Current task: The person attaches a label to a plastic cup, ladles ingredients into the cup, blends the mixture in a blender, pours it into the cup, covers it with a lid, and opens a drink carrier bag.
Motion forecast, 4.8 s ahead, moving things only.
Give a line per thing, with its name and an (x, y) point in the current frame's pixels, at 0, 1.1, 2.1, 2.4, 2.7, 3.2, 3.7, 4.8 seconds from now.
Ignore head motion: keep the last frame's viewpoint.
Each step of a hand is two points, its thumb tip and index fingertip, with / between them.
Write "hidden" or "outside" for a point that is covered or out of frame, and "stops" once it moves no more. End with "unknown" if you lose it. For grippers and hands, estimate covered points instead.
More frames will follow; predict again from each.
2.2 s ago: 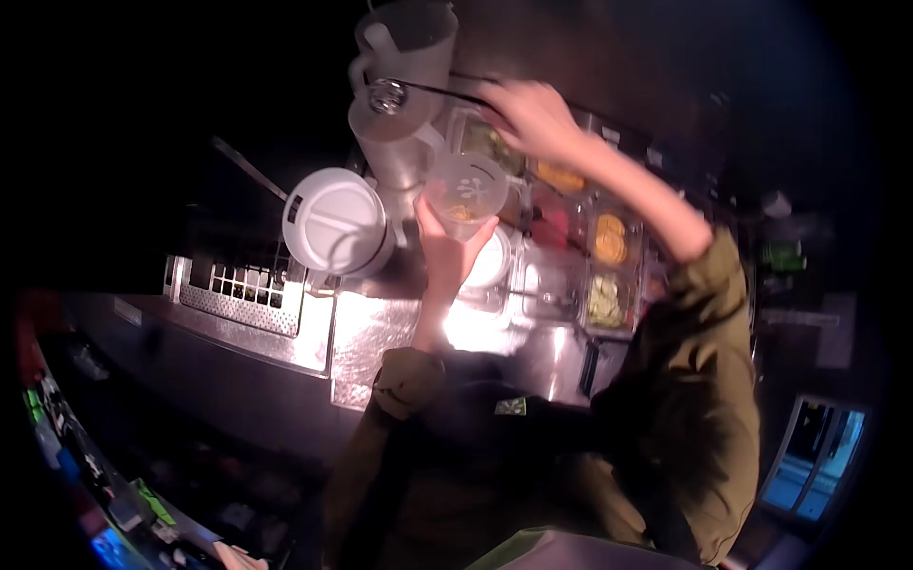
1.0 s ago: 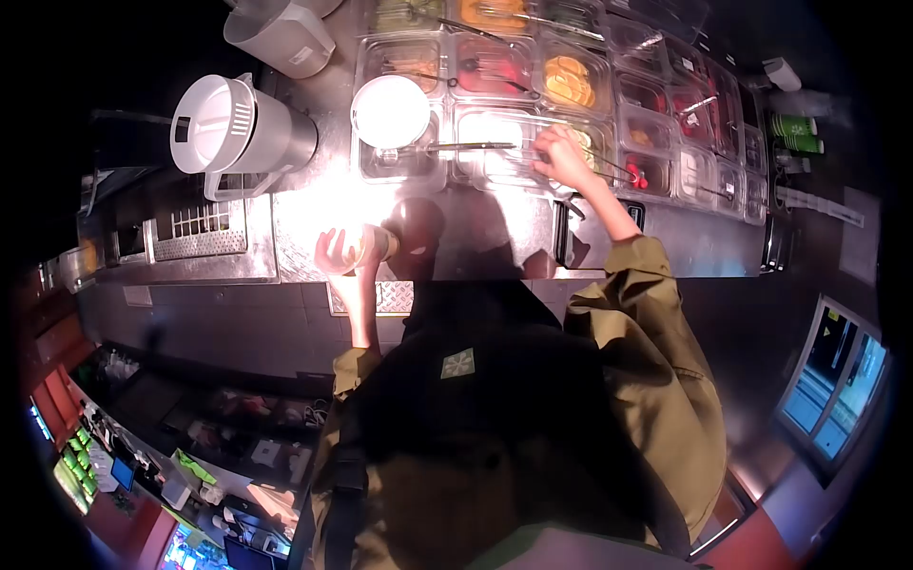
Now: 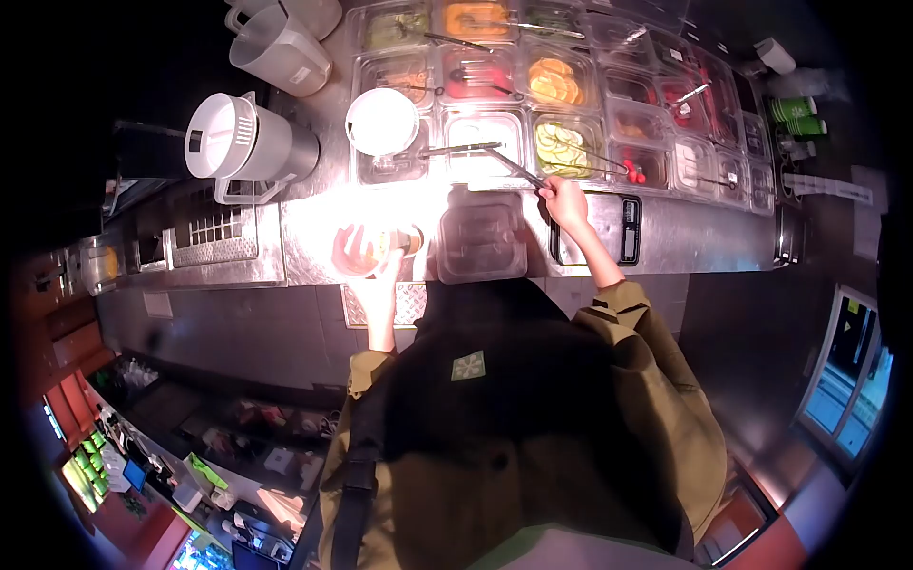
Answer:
clear plastic drink cup: (371, 249) (506, 176) (425, 227) (344, 292) (249, 359) (167, 375) (121, 396) (66, 296)
long-handled metal ladle: (514, 167) (583, 172) (546, 141) (510, 163) (516, 168) hidden hidden hidden
clear square blender jar: hidden hidden hidden hidden hidden (79, 345) (79, 302) (64, 293)
left hand: (402, 252)/(342, 229) (527, 203)/(507, 170) (466, 246)/(409, 205) (376, 296)/(317, 274) (266, 365)/(226, 345) (173, 380)/(159, 377) (122, 389)/(120, 396) (67, 296)/(65, 298)
right hand: (541, 188)/(548, 187) (637, 223)/(635, 224) (606, 169)/(599, 160) (560, 172)/(558, 164) (558, 165)/(563, 150) (186, 302)/(185, 301) (99, 283)/(103, 281) (70, 294)/(71, 294)

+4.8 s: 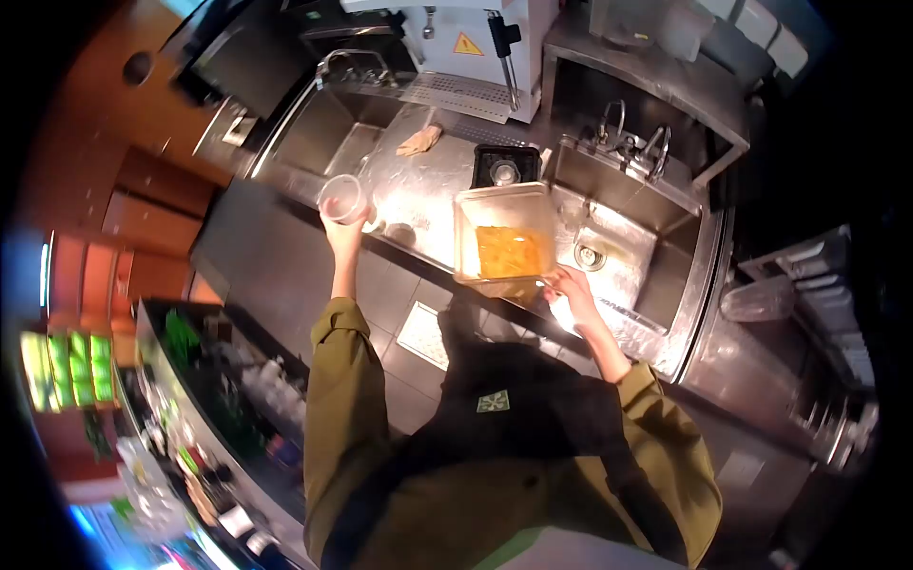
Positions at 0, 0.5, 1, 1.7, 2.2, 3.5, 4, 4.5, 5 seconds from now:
clear square blender jar: (505, 239) (431, 192) (442, 213) (442, 213) (442, 213) (309, 33) outside outside outside
black blender lid with clear cap: (505, 168) (505, 168) (532, 176) (403, 168) (398, 170) outside outside outside hidden
left hand: (367, 210)/(331, 198) (360, 193)/(332, 174) (357, 196)/(355, 183) (430, 145)/(431, 138) (421, 155)/(420, 121) outside unknown
right hand: (557, 283)/(544, 283) (451, 239)/(456, 227) (553, 198)/(563, 206) (440, 187)/(457, 193) (442, 137)/(470, 112) (248, 16)/(273, 18) unknown

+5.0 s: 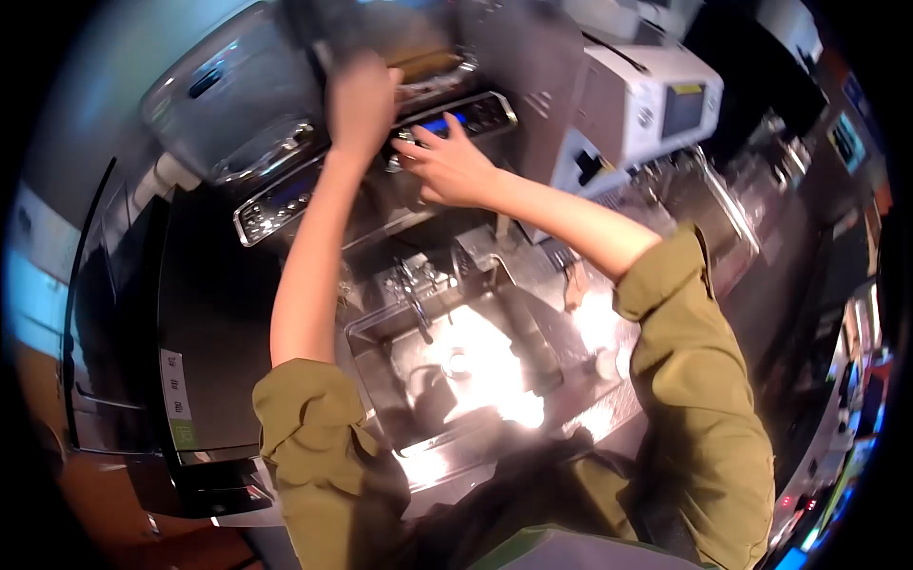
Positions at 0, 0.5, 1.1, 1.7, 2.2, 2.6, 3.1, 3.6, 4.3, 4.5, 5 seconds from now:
clear hinged blender sound cover: (399, 40) (522, 24) hidden hidden hidden hidden hidden hidden hidden hidden hidden
clear plastic shaker cup: hidden hidden hidden hidden hidden (689, 212) (704, 199) (709, 201) (693, 232) (697, 233) (745, 205)
clear shaker lid: hidden hidden hidden hidden hidden (629, 239) (629, 239) (629, 239) (629, 239) (637, 239) (659, 239)
left hand: (392, 95)/(391, 82) (491, 132)/(478, 92) (740, 296)/(739, 283) (721, 240)/(715, 240) (647, 240)/(641, 246) (686, 212)/(681, 218) (707, 216)/(706, 210) (705, 222)/(698, 212) (703, 234)/(696, 228) (677, 232)/(669, 230) (651, 267)/(642, 263)
right hand: (429, 190)/(411, 165) (825, 474)/(836, 472) (858, 378)/(865, 374) (798, 206)/(800, 203) (691, 170)/(691, 170) (675, 164)/(672, 159) (692, 214)/(684, 203) (703, 220)/(690, 198) (682, 214)/(675, 228) (685, 222)/(678, 240) (730, 194)/(721, 203)

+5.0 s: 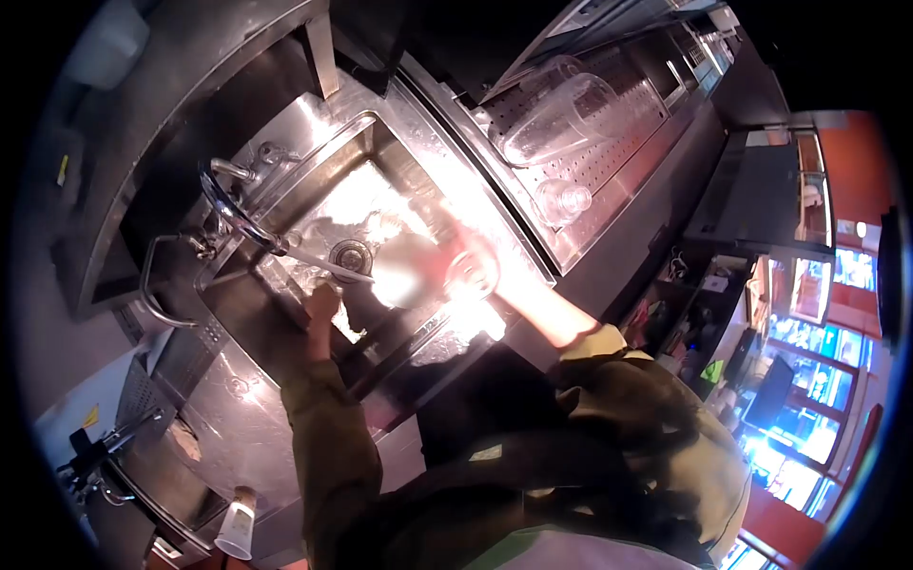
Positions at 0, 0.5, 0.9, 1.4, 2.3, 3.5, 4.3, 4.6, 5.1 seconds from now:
clear plastic shaker cup: (454, 271) (548, 148) (554, 132) stops
clear shaker lid: (330, 266) (362, 270) (359, 261) (343, 278) (292, 253) (373, 312) (689, 182) (637, 158) (652, 128)
chrome faucet lever: (271, 154) (271, 154) (271, 154) (271, 154) (276, 156) (291, 161) hidden hidden hidden
left hand: (339, 296)/(326, 290) (372, 289)/(367, 289) (365, 285)/(363, 281) (358, 289)/(359, 289) (303, 243)/(300, 245) (350, 295)/(363, 292) (565, 158)/(576, 162) (549, 168)/(552, 167) (616, 196)/(600, 193)
right hand: (445, 200)/(410, 232) (544, 148)/(497, 158) (567, 143)/(511, 145) (544, 164)/(499, 167) (300, 161)/(301, 147) (376, 296)/(363, 275) (678, 184)/(680, 166) (636, 176)/(630, 152) (654, 133)/(647, 118)

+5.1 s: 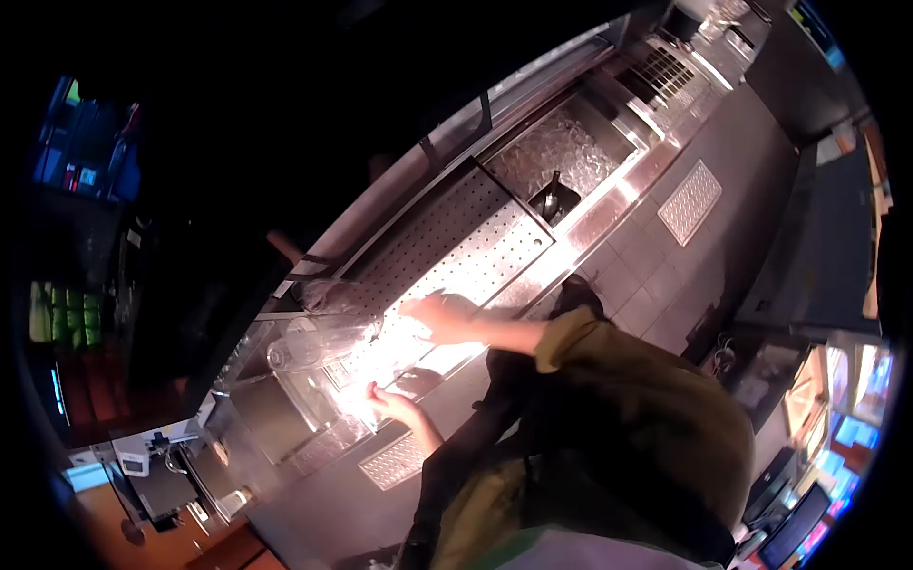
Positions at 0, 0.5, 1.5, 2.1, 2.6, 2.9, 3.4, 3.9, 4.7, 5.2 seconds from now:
clear plastic drink cup: (234, 500) (234, 500) (234, 500) (234, 500) (234, 500) (234, 500) (230, 497) (229, 500) (237, 480) (237, 480)
clear shaker lid: (407, 319) (402, 338) hidden hidden hidden hidden hidden hidden hidden hidden
sliding steel ice bin cover: hidden (517, 101) (560, 165) hidden hidden hidden hidden hidden hidden hidden
left hand: (373, 388)/(369, 382) (511, 436)/(503, 432) (679, 458)/(673, 454) (601, 511)/(596, 508) outside outside outside outside (157, 493)/(155, 490) (122, 447)/(119, 444)
right hand: (421, 319)/(409, 306) (526, 142)/(512, 115) (583, 183)/(584, 181) outside outside outside (247, 505)/(234, 491) (238, 505)/(236, 495) (262, 498)/(263, 493) (277, 523)/(278, 522)

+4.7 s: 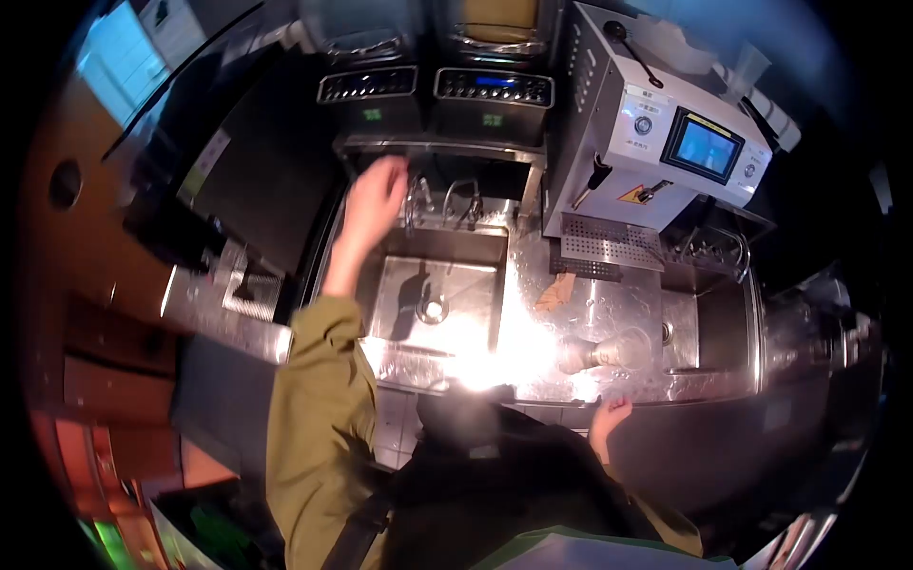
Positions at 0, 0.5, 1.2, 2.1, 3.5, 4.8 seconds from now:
clear square blender jar: (499, 17) (499, 17) (499, 17) (499, 17) (499, 17) (508, 172)
clear hinged blender sound cover: (499, 26) (499, 26) (499, 26) (499, 26) outside hidden
left hand: (403, 180)/(403, 169) (485, 51)/(496, 43) (488, 60)/(496, 46) (488, 64)/(498, 45) (487, 65)/(499, 44) outside
right hand: (606, 400)/(624, 394) (541, 450)/(552, 449) (526, 455)/(526, 456) (518, 464)/(518, 464) (382, 552)/(363, 544) (545, 158)/(561, 148)

